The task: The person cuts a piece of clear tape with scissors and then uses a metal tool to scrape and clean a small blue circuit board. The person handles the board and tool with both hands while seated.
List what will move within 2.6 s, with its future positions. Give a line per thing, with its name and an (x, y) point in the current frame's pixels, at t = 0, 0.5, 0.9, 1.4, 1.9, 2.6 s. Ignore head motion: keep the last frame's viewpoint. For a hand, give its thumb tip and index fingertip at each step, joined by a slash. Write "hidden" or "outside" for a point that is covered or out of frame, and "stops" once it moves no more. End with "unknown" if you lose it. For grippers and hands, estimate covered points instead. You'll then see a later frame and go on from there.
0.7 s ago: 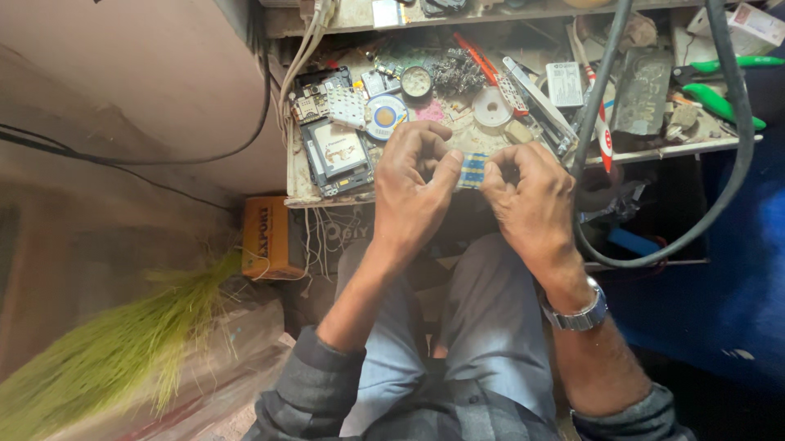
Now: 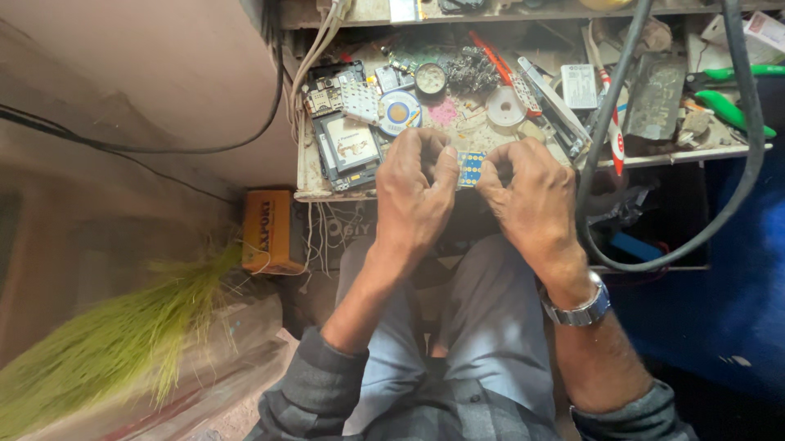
metal tweezers: (551, 99) (551, 99) (551, 99) (551, 99) (549, 116) (597, 80)
left hand: (452, 150)/(441, 149) (436, 151)/(432, 143) stops
right hand: (479, 164)/(496, 164) (473, 162)/(485, 155) (469, 164)/(482, 152) (490, 153)/(492, 142) (557, 124)/(571, 104) (556, 119)/(548, 113)

